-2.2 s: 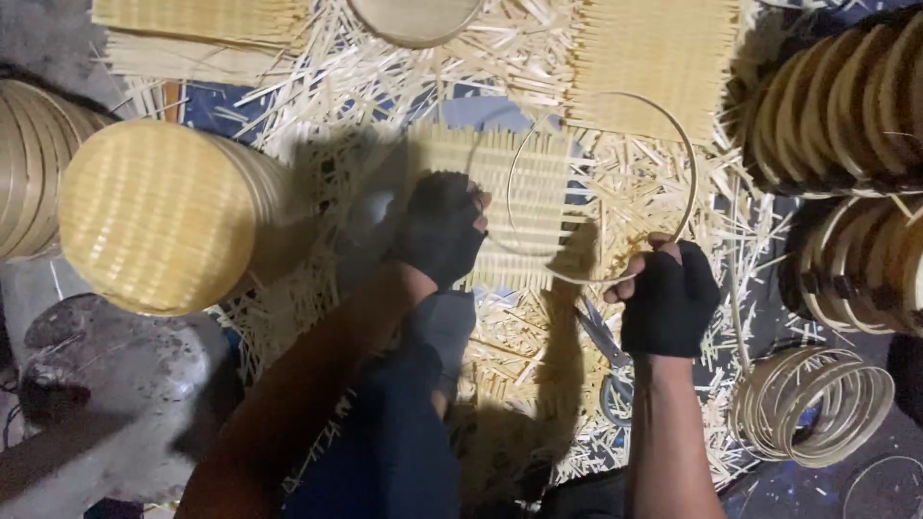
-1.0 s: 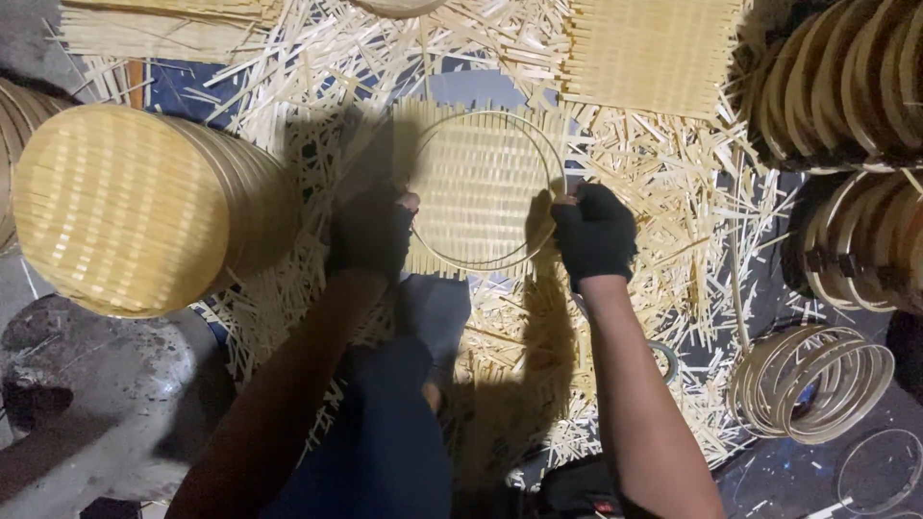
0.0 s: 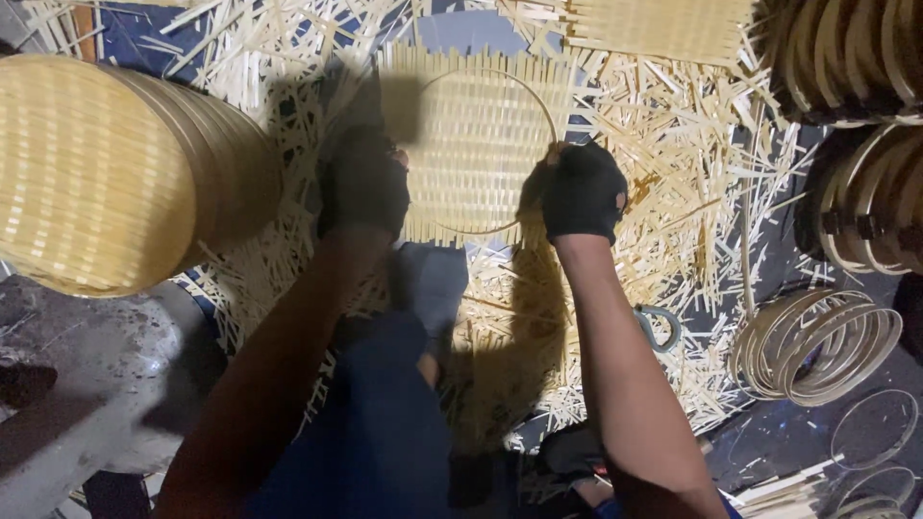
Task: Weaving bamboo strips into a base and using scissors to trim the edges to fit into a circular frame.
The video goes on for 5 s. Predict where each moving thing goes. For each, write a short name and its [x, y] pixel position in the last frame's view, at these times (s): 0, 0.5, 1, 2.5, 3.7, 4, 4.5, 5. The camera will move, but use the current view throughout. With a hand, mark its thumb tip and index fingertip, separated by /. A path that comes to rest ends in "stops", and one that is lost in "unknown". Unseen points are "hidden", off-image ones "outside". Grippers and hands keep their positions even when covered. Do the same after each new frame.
thin bamboo hoop: [479, 151] [477, 148] [471, 173] [481, 173] [471, 181] [471, 188] [473, 186] [462, 175]
woven bamboo mat: [476, 148] [473, 149] [472, 175] [484, 174] [476, 186] [476, 193] [474, 190] [464, 179]
left hand: [392, 158]/[391, 163] [395, 152]/[391, 144] [390, 163]/[383, 153] [437, 106]/[423, 119] [462, 110]/[458, 113] [468, 131]/[472, 119] [471, 103]/[471, 107] [460, 89]/[456, 84]
right hand: [553, 157]/[553, 158] [551, 156]/[555, 157] [546, 185]/[545, 192] [553, 132]/[548, 152] [514, 108]/[511, 126] [497, 132]/[503, 106] [505, 102]/[497, 116] [500, 87]/[489, 90]

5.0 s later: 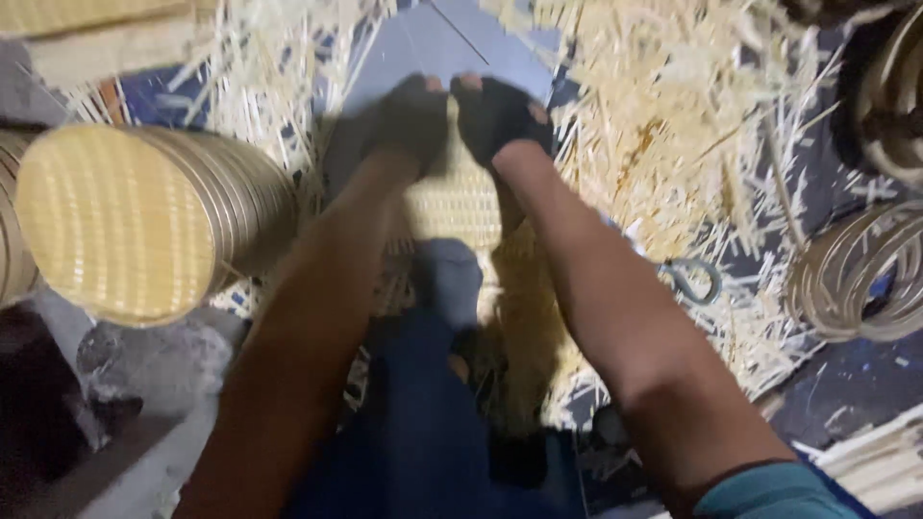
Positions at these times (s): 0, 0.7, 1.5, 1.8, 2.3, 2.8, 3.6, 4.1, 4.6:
thin bamboo hoop: [453, 173] [461, 176] [472, 195] [471, 195] [484, 212] hidden hidden [678, 402] outside
woven bamboo mat: [453, 176] [464, 173] [472, 195] [471, 195] [484, 212] [461, 151] [483, 169] [693, 406] outside
round wooden mold with block handle: hidden hidden hidden hidden hidden [452, 153] [479, 165] [563, 308] outside
left hand: [438, 94]/[436, 91] [407, 161]/[387, 136] [450, 124]/[444, 127] [445, 112]/[441, 126] [401, 130]/[399, 109] [421, 239]/[369, 178] [415, 226]/[373, 172] outside unknown
right hand: [462, 82]/[460, 88] [469, 262]/[483, 259] [512, 103]/[503, 124] [510, 115]/[505, 125] [502, 189]/[495, 143] [458, 195]/[452, 143] [477, 206]/[507, 155] [726, 445]/[699, 384] outside

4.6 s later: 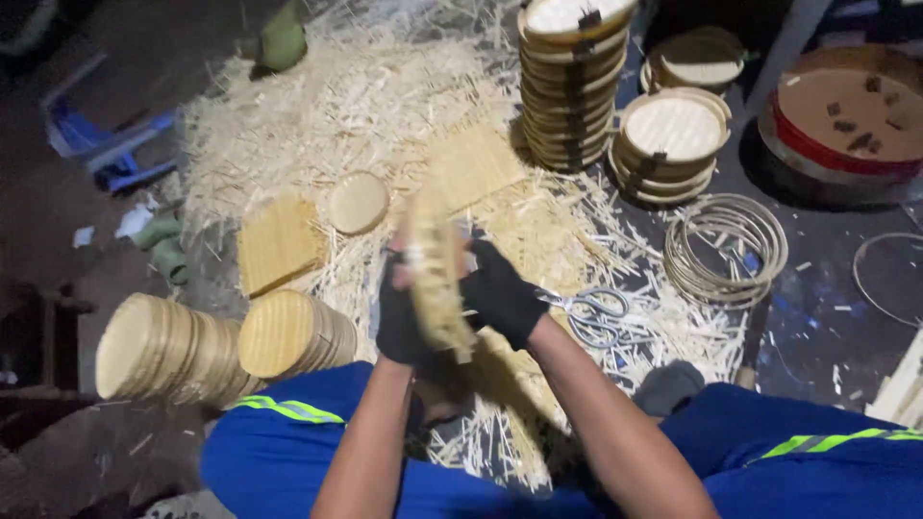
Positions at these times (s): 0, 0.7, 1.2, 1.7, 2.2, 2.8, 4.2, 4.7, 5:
large metal scissors: [580, 308] [565, 273] [582, 251] [568, 272] [555, 273] [559, 275] [557, 281] [550, 273] [561, 271]
right hand: [453, 279]/[457, 248] [582, 305]/[591, 299] [583, 267]/[605, 265] [582, 292]/[590, 265] [569, 295]/[586, 272] [575, 297]/[589, 282] [575, 304]/[581, 298] [570, 294]/[572, 287] [587, 298]/[590, 287]

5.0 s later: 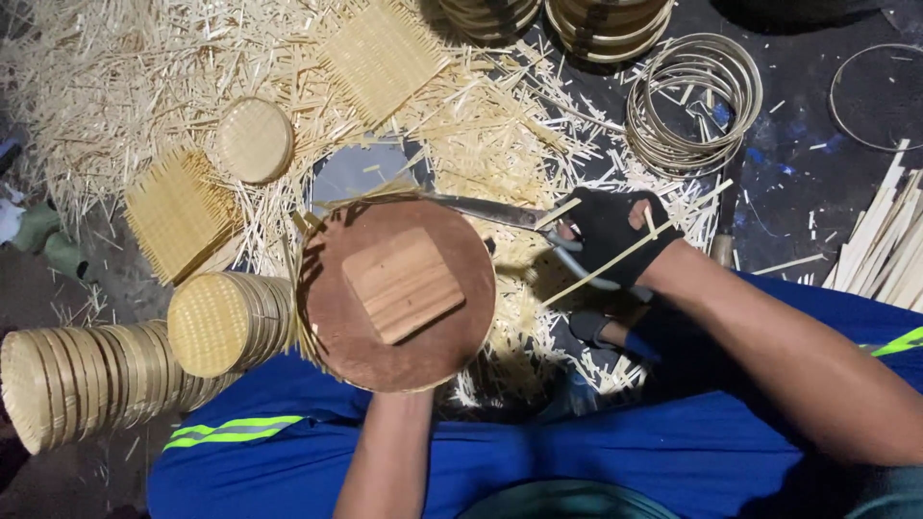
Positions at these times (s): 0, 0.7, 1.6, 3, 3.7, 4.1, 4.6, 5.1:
large metal scissors: [531, 219] [517, 229] [535, 221] [523, 226] [546, 220] [529, 220] [560, 207] [543, 220]
right hand: [568, 242]/[569, 227] [544, 245]/[552, 223] [577, 245]/[578, 234] [556, 238]/[555, 212] [582, 240]/[589, 233] [564, 234]/[561, 211] [592, 228]/[590, 198] [581, 235]/[580, 213]

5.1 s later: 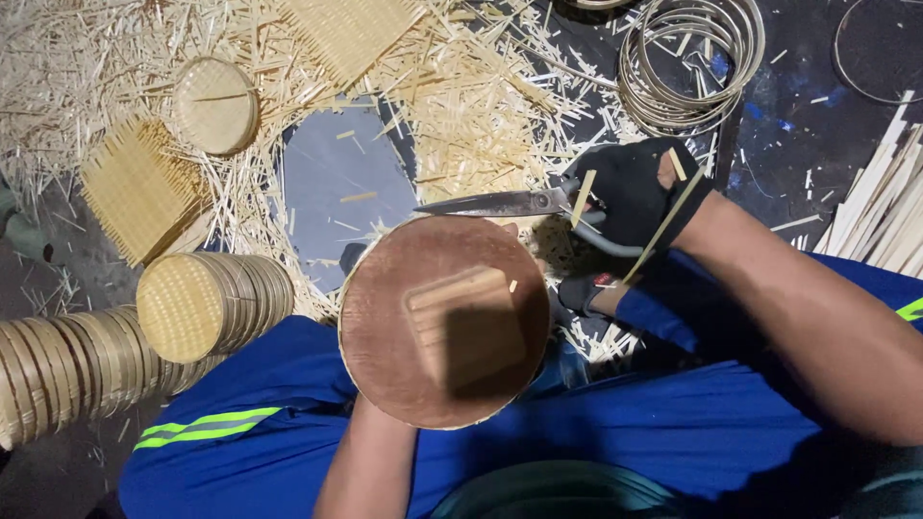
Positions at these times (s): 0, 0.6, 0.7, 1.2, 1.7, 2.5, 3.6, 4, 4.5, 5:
thin bamboo hoop: hidden [393, 266] [422, 263] [457, 254] [455, 238] [455, 232] [460, 230] [464, 259] [474, 226] hidden
woven bamboo mat: hidden [393, 266] [422, 263] [457, 254] [455, 238] [455, 232] [460, 230] [464, 259] [474, 226] [544, 243]
round wooden mold with block handle: hidden [394, 262] [425, 260] [457, 282] [450, 248] [451, 240] [456, 234] [459, 271] [473, 228] [551, 240]
large metal scissors: [539, 202] [530, 176] stops
right hand: [580, 218]/[579, 194] [502, 203]/[496, 217] [485, 211]/[467, 224] [483, 246]/[470, 229] [528, 193]/[514, 180] [535, 193]/[533, 183] [545, 186]/[542, 202] [502, 218]/[490, 212] [490, 249]/[516, 186] [544, 259]/[561, 221]

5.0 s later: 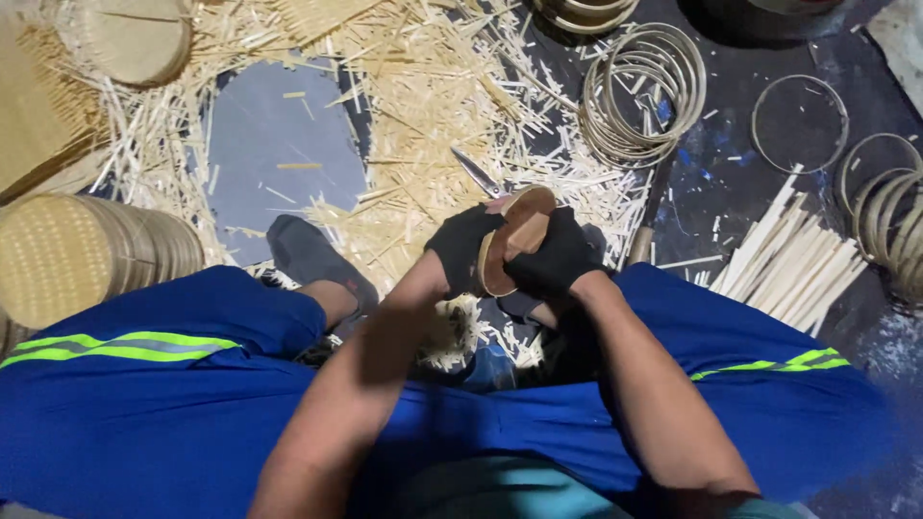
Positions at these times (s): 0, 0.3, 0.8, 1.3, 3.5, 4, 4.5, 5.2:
thin bamboo hoop: hidden hidden hidden [459, 222] [14, 280] stops
woven bamboo mat: [508, 242] [509, 244] [512, 246] [459, 222] [14, 280] stops
round wooden mold with block handle: [516, 241] [517, 244] [517, 246] [535, 195] hidden hidden hidden [486, 208]
left hand: [513, 272]/[526, 212] [501, 229]/[514, 213] [493, 222]/[500, 211] [418, 184]/[429, 195] [49, 326]/[33, 329] [55, 330]/[60, 320] [35, 331]/[40, 340] [272, 64]/[259, 58]
right hand: [506, 258]/[524, 224] [505, 259]/[541, 221] [498, 270]/[530, 228] [522, 214]/[566, 191] unknown

